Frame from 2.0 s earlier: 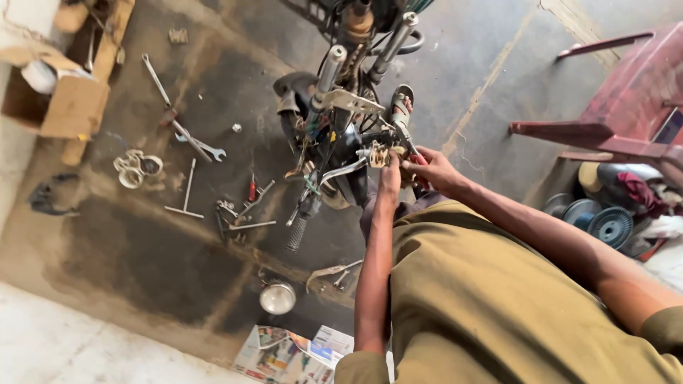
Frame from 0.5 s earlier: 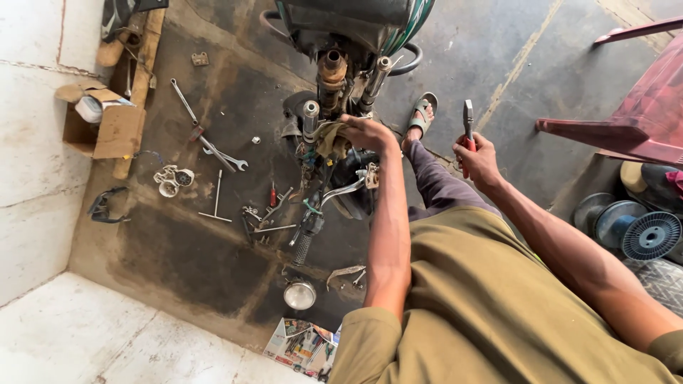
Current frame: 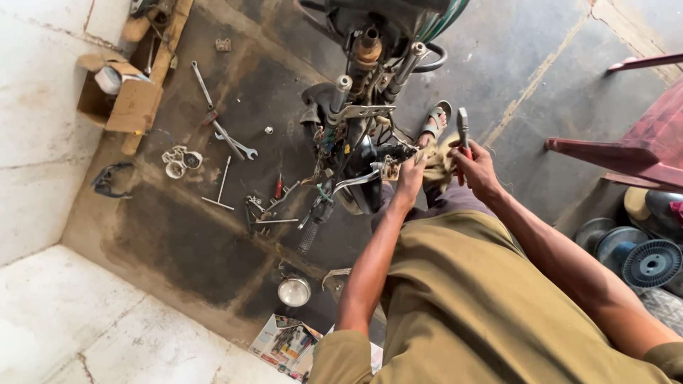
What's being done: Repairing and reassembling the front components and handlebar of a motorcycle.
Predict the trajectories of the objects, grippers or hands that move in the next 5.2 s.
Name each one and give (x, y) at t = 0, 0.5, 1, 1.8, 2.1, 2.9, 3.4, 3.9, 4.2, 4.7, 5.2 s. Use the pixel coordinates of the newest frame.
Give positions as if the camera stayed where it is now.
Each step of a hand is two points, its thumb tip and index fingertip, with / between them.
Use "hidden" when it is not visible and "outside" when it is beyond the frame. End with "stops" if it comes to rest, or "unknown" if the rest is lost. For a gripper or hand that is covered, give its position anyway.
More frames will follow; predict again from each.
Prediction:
red-handled pliers: (463, 139) (460, 133) (512, 164) (460, 147) (450, 144) (395, 83) (397, 99) (399, 98) (398, 94) (382, 84) (367, 94)
khaki cloth rag: (439, 162) (428, 151) (480, 175) (439, 164) (429, 162) (376, 98) (387, 89) (394, 84) (395, 81) (387, 72) (360, 81)
perforated metal headlight bracket: (361, 112) (369, 97) (352, 114) (339, 109) (336, 107) (351, 150) (349, 181) (360, 195) (363, 190) hidden hidden
left hand: (424, 151)/(435, 149) (396, 110)/(398, 120) (370, 119)/(363, 127) (326, 131)/(322, 125) (326, 133)/(321, 125) (368, 116)/(370, 123) (343, 103)/(350, 103) (343, 127)/(356, 124) (341, 131)/(356, 125) (349, 123)/(364, 114) (340, 114)/(351, 103)
right hand: (453, 151)/(452, 149) (446, 147)/(447, 148) (498, 169)/(496, 169) (451, 158)/(453, 160) (439, 152)/(440, 152) (373, 97)/(388, 82) (384, 104)/(386, 91) (395, 106)/(392, 93) (395, 103)/(389, 92) (373, 94)/(381, 83) (348, 98)/(357, 94)

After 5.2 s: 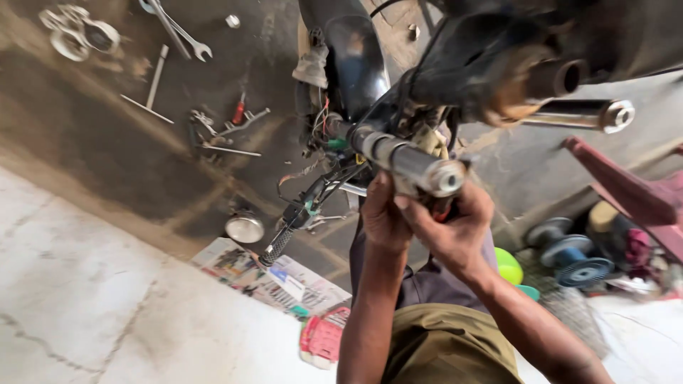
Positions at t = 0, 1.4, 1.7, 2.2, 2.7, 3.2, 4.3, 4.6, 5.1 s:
red-handled pliers: (439, 208) (548, 231) (561, 221) (530, 189) (530, 149) (533, 151) (483, 118) stops
khaki cloth rag: (429, 144) (480, 220) (513, 225) (502, 202) (513, 144) (503, 125) stops
perforated metal headlight bracket: hidden (374, 193) (361, 192) (409, 185) (334, 197) (359, 249) (364, 274) (361, 232) (338, 128)
left hand: (379, 176)/(399, 160) (366, 167)/(388, 165) (348, 155)/(368, 155) (393, 176)/(351, 143) (338, 213)/(326, 191) (356, 210)/(340, 196) (369, 230)/(335, 216) (383, 190)/(362, 175) (361, 137)/(324, 106)
right hand: (407, 197)/(422, 192) (529, 226)/(518, 224) (553, 214)/(544, 220) (534, 195)/(533, 196) (545, 162)/(547, 158) (539, 161)/(544, 165) (502, 177)/(521, 157) (510, 187)/(525, 175) (491, 221)/(504, 214)

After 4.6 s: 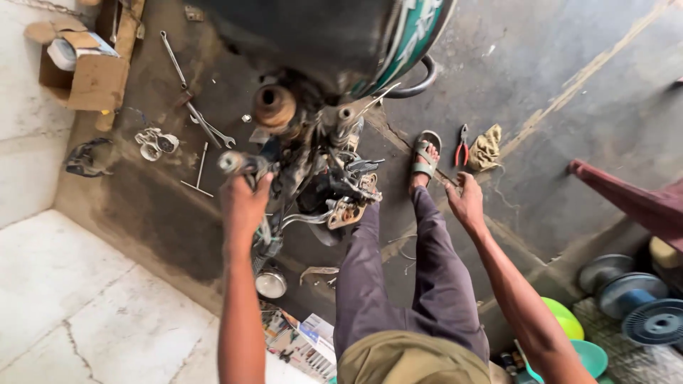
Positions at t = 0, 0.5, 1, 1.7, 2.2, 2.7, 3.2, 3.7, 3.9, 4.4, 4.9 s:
perforated metal headlight bracket: (259, 208) (249, 142) hidden hidden (280, 178) stops
chrome handlebar assembly with top clamp: (337, 210) (337, 210) (337, 210) (337, 210) (337, 210) (337, 210) (350, 192) (353, 193) (357, 200) (368, 196) (371, 175)
left hand: (271, 175)/(257, 167) (270, 148)/(237, 129) (278, 152)/(240, 134) (272, 153)/(230, 136) (234, 191)/(215, 184) (277, 243)/(253, 228) (285, 258)/(269, 243) (282, 257)/(271, 251) (282, 257)/(271, 251) (289, 262)/(275, 251) (282, 277)/(275, 271)
right hand: (446, 185)/(459, 173) (440, 221)/(455, 214) (414, 228)/(428, 218) (409, 229)/(424, 219) (414, 222)/(428, 213) (404, 194)/(415, 177) (403, 167)/(392, 143) (376, 155)/(362, 137) (377, 159)/(369, 149) (395, 177)/(385, 161) (434, 212)/(421, 193)

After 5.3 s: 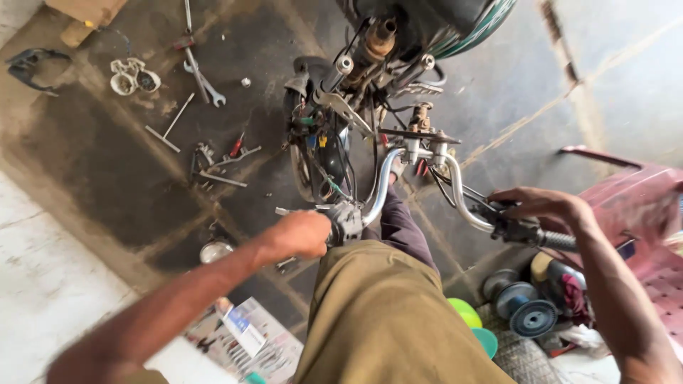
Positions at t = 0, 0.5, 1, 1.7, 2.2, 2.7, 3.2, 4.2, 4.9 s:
perforated metal headlight bracket: (347, 111) (347, 111) (347, 111) (347, 122) (325, 128) (311, 134) (337, 129) (337, 129) hidden
chrome handlebar assembly with top clamp: (424, 151) (419, 135) (422, 157) (426, 163) (427, 163) (421, 154) (411, 156) (397, 137) (380, 117)
left hand: (317, 243)/(314, 240) (276, 229)/(260, 222) (315, 265)/(305, 251) (379, 131)/(357, 142) (342, 149)/(330, 156) (310, 158)/(298, 148) (335, 222)/(304, 200) (280, 214)/(285, 203) (248, 156)/(252, 126)
right hand: (505, 218)/(490, 199) (528, 225)/(516, 188) (527, 237)/(506, 195) (538, 231)/(513, 196) (544, 225)/(516, 190) (542, 219)/(519, 192) (543, 224)/(516, 191) (556, 218)/(524, 178) (564, 125)/(547, 101)

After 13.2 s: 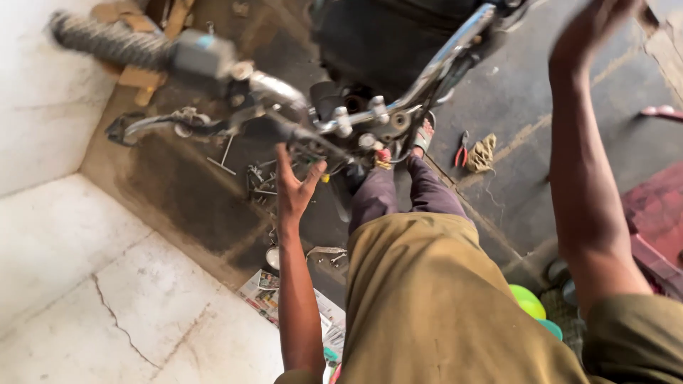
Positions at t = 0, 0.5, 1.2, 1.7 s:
chrome handlebar assembly with top clamp: (361, 117) (361, 117) (280, 133) (283, 138)
left hand: (318, 163)/(285, 135) (267, 148)/(263, 139) (228, 168)/(227, 166) (220, 170)/(221, 170)

